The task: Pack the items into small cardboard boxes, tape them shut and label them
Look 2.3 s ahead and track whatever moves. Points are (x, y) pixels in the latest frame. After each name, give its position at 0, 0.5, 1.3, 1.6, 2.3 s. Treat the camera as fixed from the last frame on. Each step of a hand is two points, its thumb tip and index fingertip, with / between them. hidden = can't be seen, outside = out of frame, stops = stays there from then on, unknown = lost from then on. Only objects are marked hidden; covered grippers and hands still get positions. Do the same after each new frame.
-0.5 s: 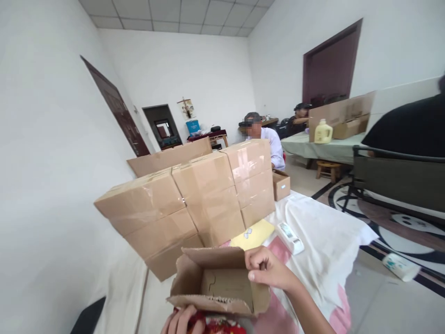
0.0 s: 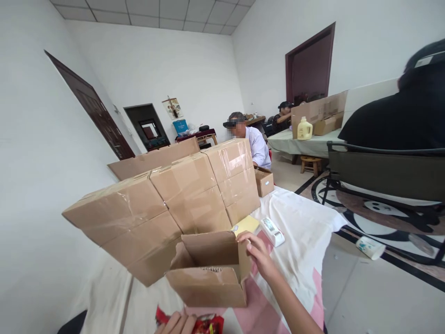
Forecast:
small brown cardboard box: (209, 271) (201, 276) (201, 281) (202, 276) (198, 268)
red snack packet: (203, 325) (203, 325) (186, 239) (189, 246) (197, 260)
right hand: (247, 243)/(240, 245) (243, 249)/(232, 251) (239, 250)/(232, 257) (238, 250)/(232, 253) (226, 256)/(224, 246)

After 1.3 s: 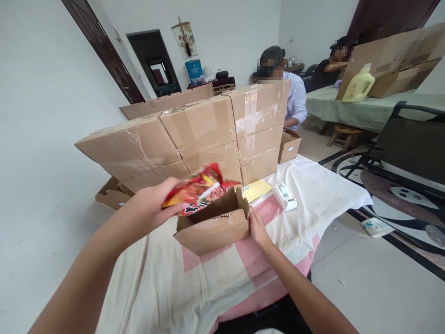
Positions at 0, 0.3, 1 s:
small brown cardboard box: (212, 225) (213, 222) (210, 216)
red snack packet: (200, 190) (203, 197) (209, 209)
right hand: (250, 208)/(242, 212) (250, 208)/(243, 209) (238, 211)/(237, 202)

